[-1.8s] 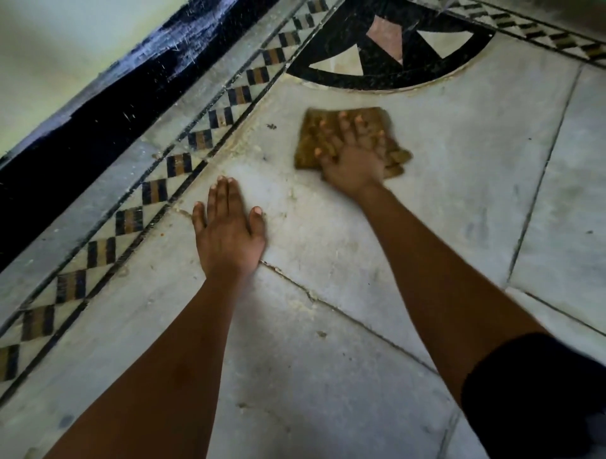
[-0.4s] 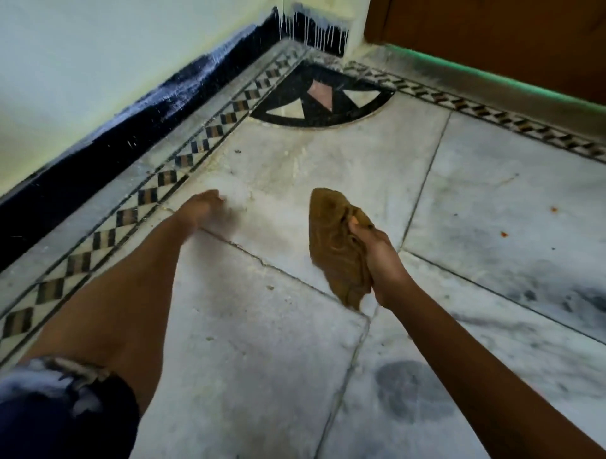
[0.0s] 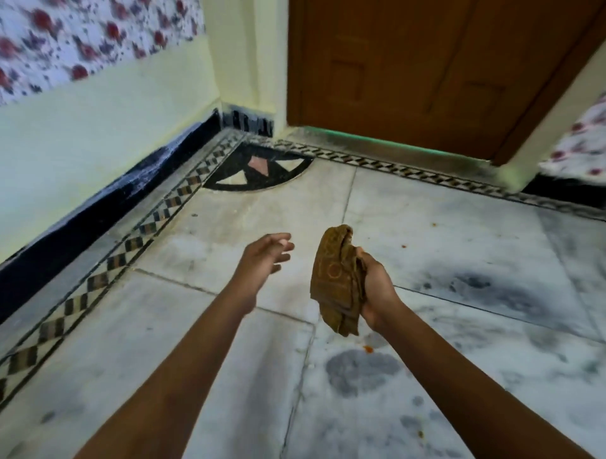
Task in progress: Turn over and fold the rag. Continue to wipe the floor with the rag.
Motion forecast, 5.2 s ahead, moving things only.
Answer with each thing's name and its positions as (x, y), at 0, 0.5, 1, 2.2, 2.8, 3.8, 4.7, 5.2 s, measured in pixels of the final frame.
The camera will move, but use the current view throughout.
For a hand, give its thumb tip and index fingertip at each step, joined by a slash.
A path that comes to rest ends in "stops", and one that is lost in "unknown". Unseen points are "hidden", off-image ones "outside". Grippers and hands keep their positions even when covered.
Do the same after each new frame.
brown patterned rag: (337, 278) (491, 344) (491, 325) (496, 335) (473, 330) (485, 339) (467, 286) (434, 221)
left hand: (284, 240)/(293, 236) (495, 292)/(484, 302) (528, 277)/(489, 262) (451, 274)/(468, 305) (468, 301)/(439, 263) (481, 318)/(463, 296) (362, 263)/(354, 256) (355, 256)/(341, 240)
right hand: (357, 248)/(330, 254) (532, 305)/(491, 302) (560, 323)/(531, 326) (535, 282)/(496, 280) (499, 309)/(509, 290) (520, 333)/(503, 311) (481, 278)/(471, 275) (434, 233)/(440, 230)

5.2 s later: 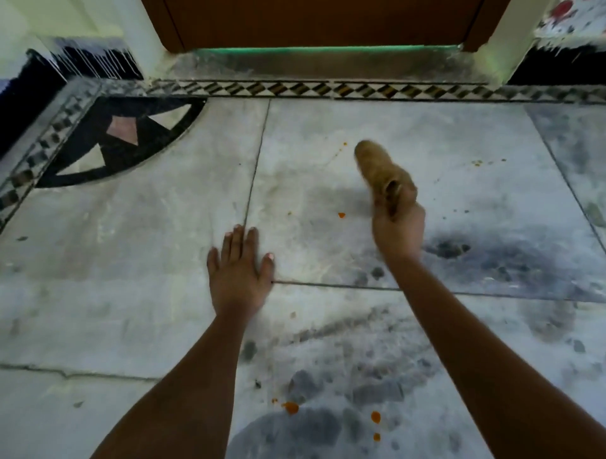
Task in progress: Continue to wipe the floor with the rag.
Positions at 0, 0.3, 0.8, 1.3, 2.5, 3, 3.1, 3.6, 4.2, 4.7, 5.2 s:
brown patterned rag: (379, 172) (347, 213) (313, 238) (330, 222) (330, 210) (359, 197) (358, 185) (342, 162) (352, 177) (374, 201) (347, 189)
left hand: (268, 253)/(250, 228) (268, 254)/(251, 231) (268, 252)/(250, 230) (267, 253)/(251, 230) (269, 253)/(251, 229) (281, 214)/(262, 194) (294, 195)/(276, 175) (298, 192)/(278, 171) stops
right hand: (380, 194)/(390, 184) (308, 240)/(326, 206) (289, 257)/(299, 217) (313, 228)/(314, 202) (317, 213)/(322, 192) (346, 197)/(354, 173) (344, 184)/(353, 162) (329, 165)/(326, 151) (340, 180)/(339, 162) (358, 205)/(360, 183) (333, 192)/(334, 172)

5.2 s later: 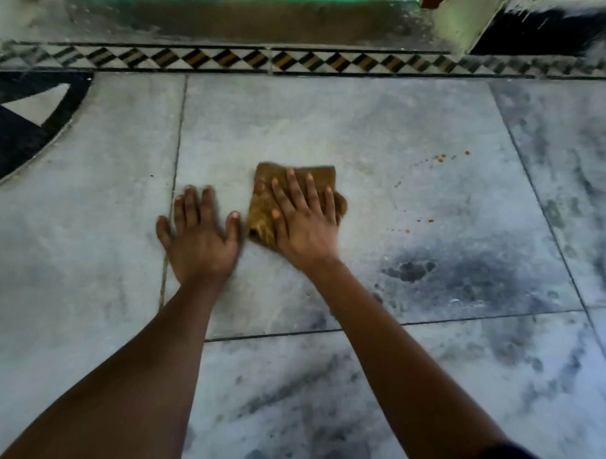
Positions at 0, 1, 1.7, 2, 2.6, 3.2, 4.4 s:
brown patterned rag: (294, 203) (400, 222) (450, 213) (449, 213) (435, 180) (420, 185) (457, 217)
left hand: (234, 215)/(206, 188) (229, 212)/(204, 187) (299, 199)/(281, 166) (356, 195)/(338, 164) stops
right hand: (277, 210)/(277, 180) (385, 224)/(391, 191) (430, 212)/(445, 184) (435, 211)/(450, 183) (419, 183)/(417, 158) (404, 189)/(404, 161) (443, 219)/(449, 191)

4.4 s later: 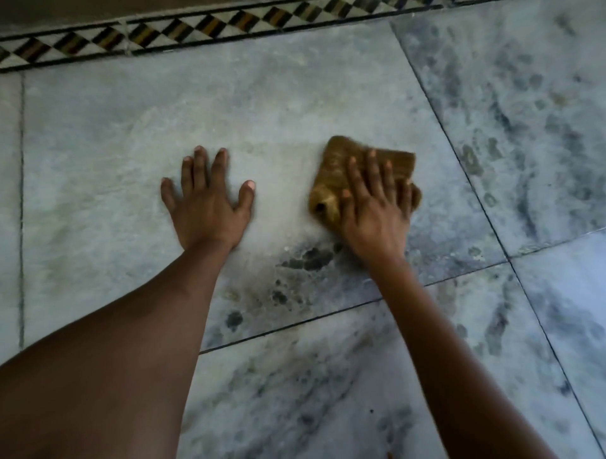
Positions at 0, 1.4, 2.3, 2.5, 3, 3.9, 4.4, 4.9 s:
brown patterned rag: (363, 185) (297, 235) (249, 298) (241, 394) outside outside outside outside
left hand: (246, 181)/(219, 149) (134, 287)/(110, 249) (135, 286)/(113, 249) (100, 311)/(90, 271) outside outside outside outside
right hand: (345, 190)/(353, 156) (260, 247)/(291, 203) (216, 317)/(230, 274) (259, 371)/(220, 354) outside outside outside outside

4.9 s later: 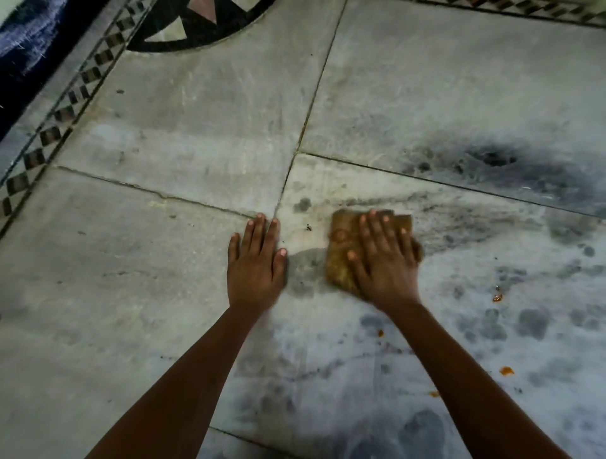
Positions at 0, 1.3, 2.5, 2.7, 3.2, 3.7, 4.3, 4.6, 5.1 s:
brown patterned rag: (371, 251) (412, 215) (501, 248) (476, 299) (491, 272) (507, 268) (518, 302) (571, 270) (559, 392)
left hand: (280, 247)/(273, 218) (313, 245)/(294, 215) (378, 227)/(349, 194) (378, 229)/(349, 195) (375, 229)/(349, 195) stops
right hand: (350, 251)/(363, 218) (387, 211)/(406, 184) (472, 243)/(497, 218) (449, 300)/(466, 266) (461, 266)/(492, 237) (473, 261)/(504, 233) (486, 298)/(516, 267) (544, 251)/(589, 245) (526, 375)/(565, 356)

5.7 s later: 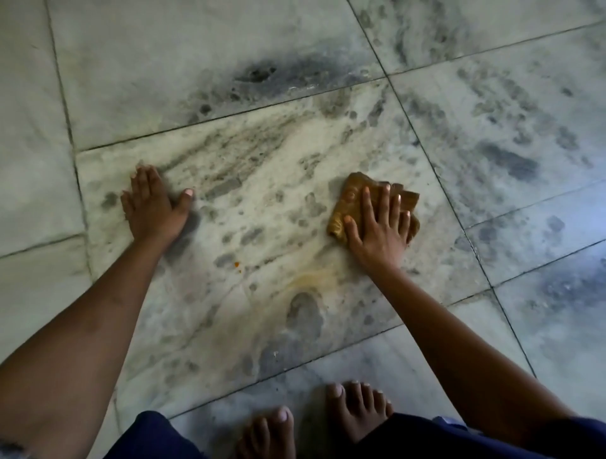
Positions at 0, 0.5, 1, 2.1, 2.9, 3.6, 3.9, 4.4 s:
brown patterned rag: (373, 211) (384, 218) (373, 248) (326, 234) (259, 305) (269, 286) (217, 266) (230, 234)
left hand: (188, 190)/(147, 167) (176, 225)/(140, 207) (174, 225)/(137, 206) (175, 223)/(138, 204) (173, 257)/(137, 238) (128, 294)/(98, 276) stops
right hand: (348, 217)/(368, 188) (360, 224)/(380, 194) (348, 256)/(368, 221) (302, 251)/(318, 209) (259, 330)/(247, 286) (263, 310)/(258, 266) (200, 300)/(198, 252) (214, 262)/(216, 215)

